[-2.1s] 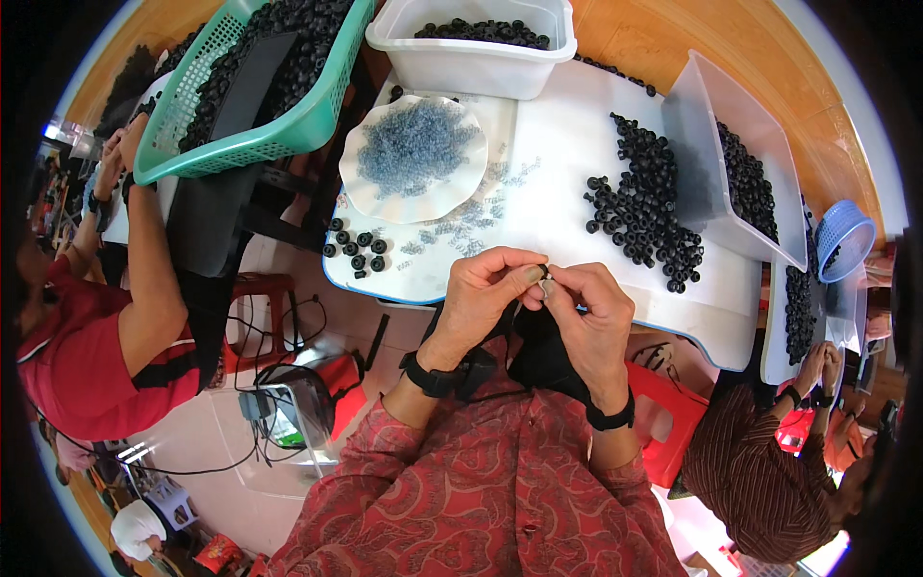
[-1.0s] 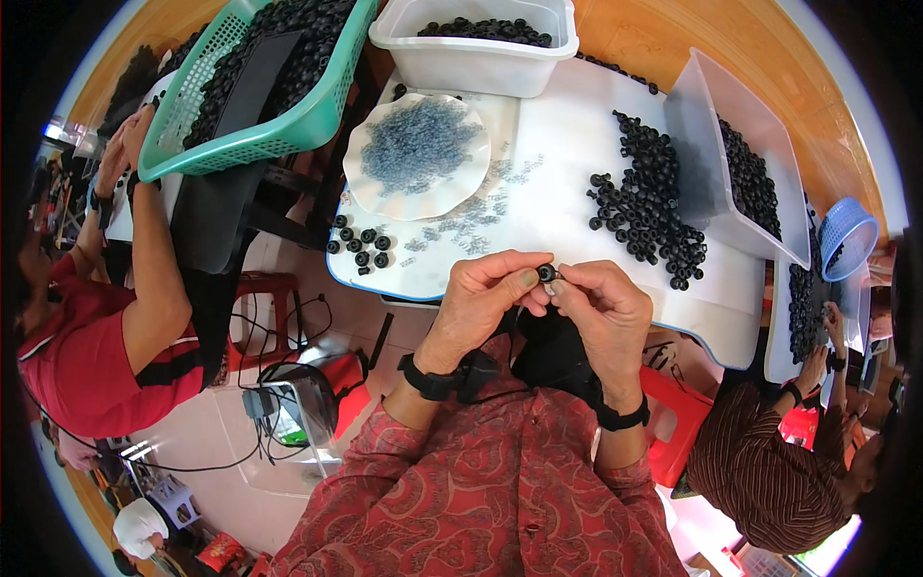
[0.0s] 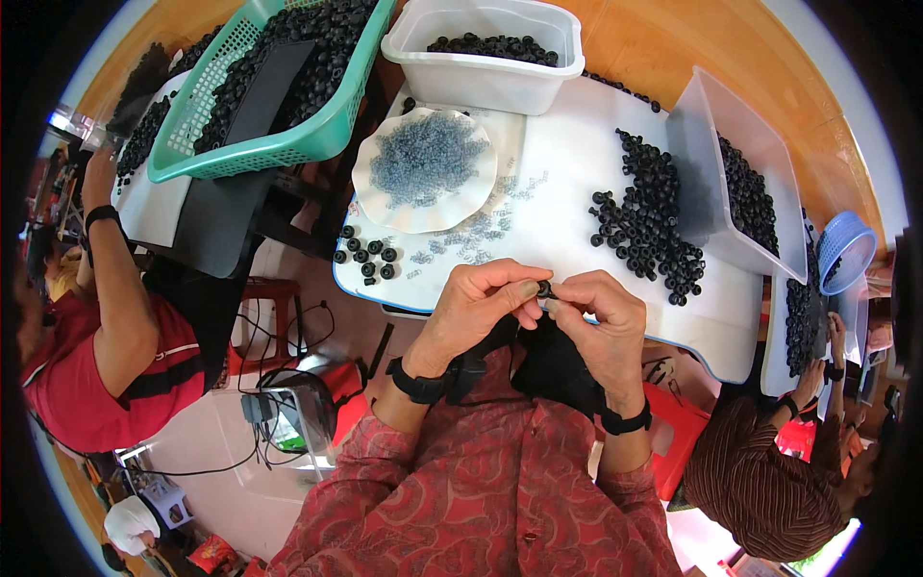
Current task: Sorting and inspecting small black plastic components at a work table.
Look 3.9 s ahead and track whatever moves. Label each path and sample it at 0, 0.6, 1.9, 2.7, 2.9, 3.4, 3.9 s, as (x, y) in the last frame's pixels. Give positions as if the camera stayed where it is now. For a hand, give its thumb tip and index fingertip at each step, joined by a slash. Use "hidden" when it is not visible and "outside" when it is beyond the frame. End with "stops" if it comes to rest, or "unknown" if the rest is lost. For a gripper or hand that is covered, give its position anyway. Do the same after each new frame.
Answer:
left hand: (532, 288)/(548, 277) (545, 245)/(551, 239) (551, 274)/(557, 255) (555, 281)/(562, 260) (557, 285)/(564, 263) (553, 268)/(562, 249) (543, 259)/(557, 250)
right hand: (560, 302)/(560, 291) (555, 256)/(558, 248) (526, 265)/(525, 219) (539, 274)/(533, 235) (547, 274)/(532, 236) (555, 262)/(554, 230) (579, 256)/(580, 244)

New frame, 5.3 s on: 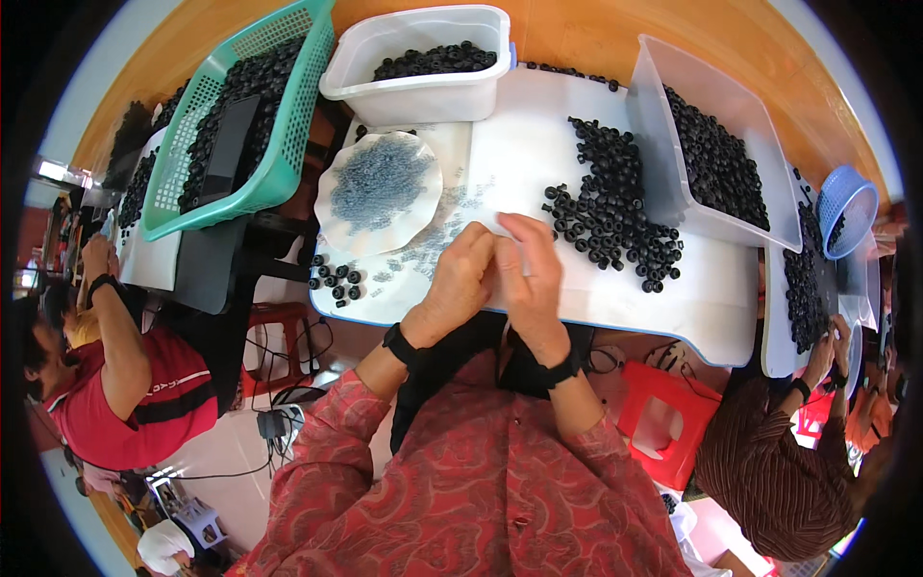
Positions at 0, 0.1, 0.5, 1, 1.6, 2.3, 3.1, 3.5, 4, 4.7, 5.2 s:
black plastic ring cap: hidden hidden (510, 266) (519, 284) (520, 298) (511, 303) (515, 328) (517, 324) (519, 309) (519, 260) (459, 71)
left hand: (500, 256)/(505, 244) (497, 253)/(503, 241) (505, 276)/(513, 255) (517, 299)/(522, 271) (515, 306)/(519, 295) (504, 313)/(516, 285) (516, 345)/(524, 315) (516, 341)/(527, 315) (511, 310)/(530, 299) (508, 252)/(524, 244) (452, 77)/(465, 77)
right hand: (502, 249)/(498, 231) (525, 252)/(521, 236) (522, 274)/(518, 263) (535, 286)/(530, 280) (536, 297)/(533, 310) (525, 312)/(521, 306) (532, 318)/(529, 342) (530, 320)/(529, 339) (530, 315)/(531, 334) (557, 271)/(565, 285) (556, 270)/(564, 282)

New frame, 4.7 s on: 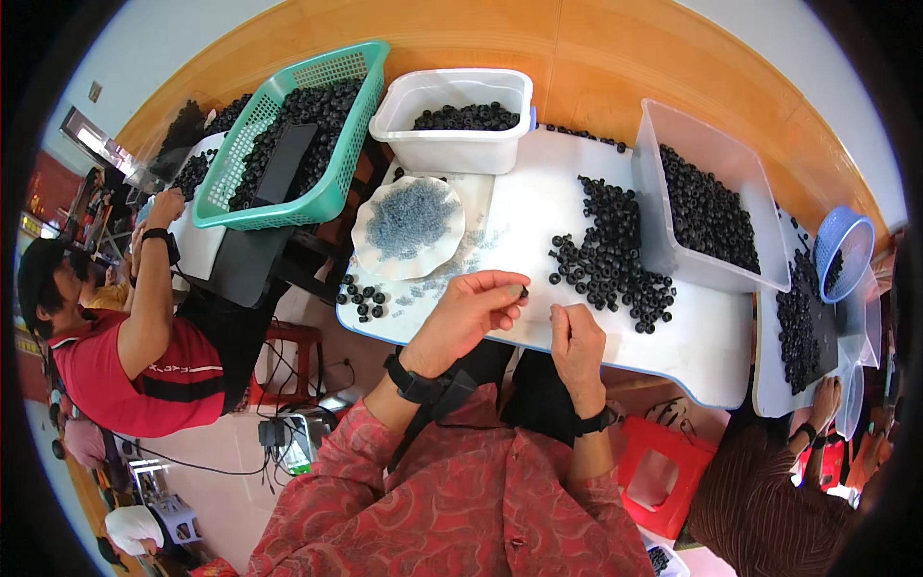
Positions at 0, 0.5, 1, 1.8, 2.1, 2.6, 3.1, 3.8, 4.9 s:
black plastic ring cap: (522, 293) (484, 129) hidden hidden hidden hidden hidden hidden hidden
small black plastic insert: hidden hidden hidden hidden (541, 266) (543, 289) (553, 297) (565, 307) (566, 304)
left hand: (513, 285)/(528, 280) (478, 133)/(488, 134) (503, 220)/(506, 222) (542, 257)/(545, 252) (541, 270)/(543, 267) (537, 285)/(549, 290) (551, 304)/(558, 313) (563, 265)/(572, 245) (503, 284)/(520, 277)
right hand: (556, 308)/(564, 321) (556, 308)/(563, 319) (557, 309)/(563, 321) (557, 309)/(564, 321) (555, 309)/(562, 319) (564, 312)/(567, 302) (558, 316)/(562, 299) (564, 315)/(570, 312) (568, 313)/(572, 308)

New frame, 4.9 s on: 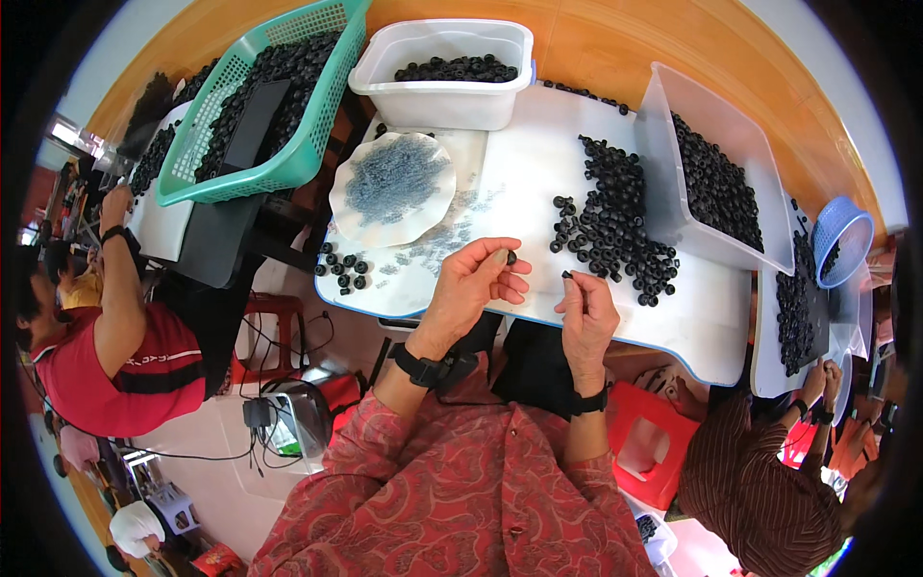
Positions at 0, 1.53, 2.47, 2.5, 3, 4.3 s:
small black plastic insert: (567, 274) hidden (522, 242) stops
black plastic ring cap: (511, 257) (500, 266) (489, 266) (488, 266) (498, 280) (504, 295)
left hand: (500, 251)/(519, 244) (491, 263)/(506, 255) (477, 266)/(496, 250) (477, 267)/(495, 251) (487, 286)/(496, 266) (496, 297)/(506, 287)
right hand: (569, 283)/(573, 279) (530, 204)/(519, 190) (531, 231)/(525, 220) (533, 239)/(528, 225) (524, 284)/(533, 257) (516, 296)/(525, 263)

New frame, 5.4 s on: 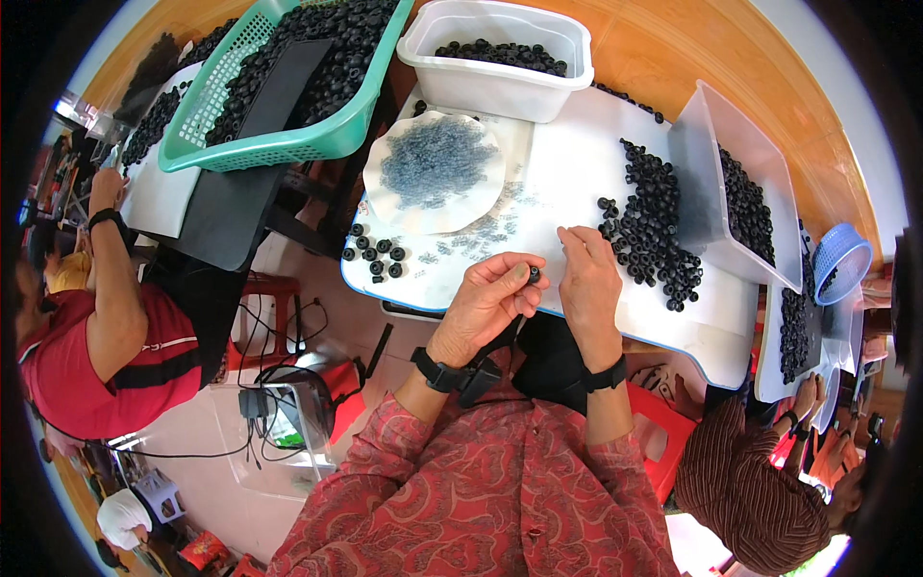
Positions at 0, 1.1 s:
black plastic ring cap: (532, 274) (556, 287)
left hand: (521, 265)/(541, 261) (546, 277)/(562, 271)
right hand: (575, 253)/(568, 234) (595, 290)/(591, 272)

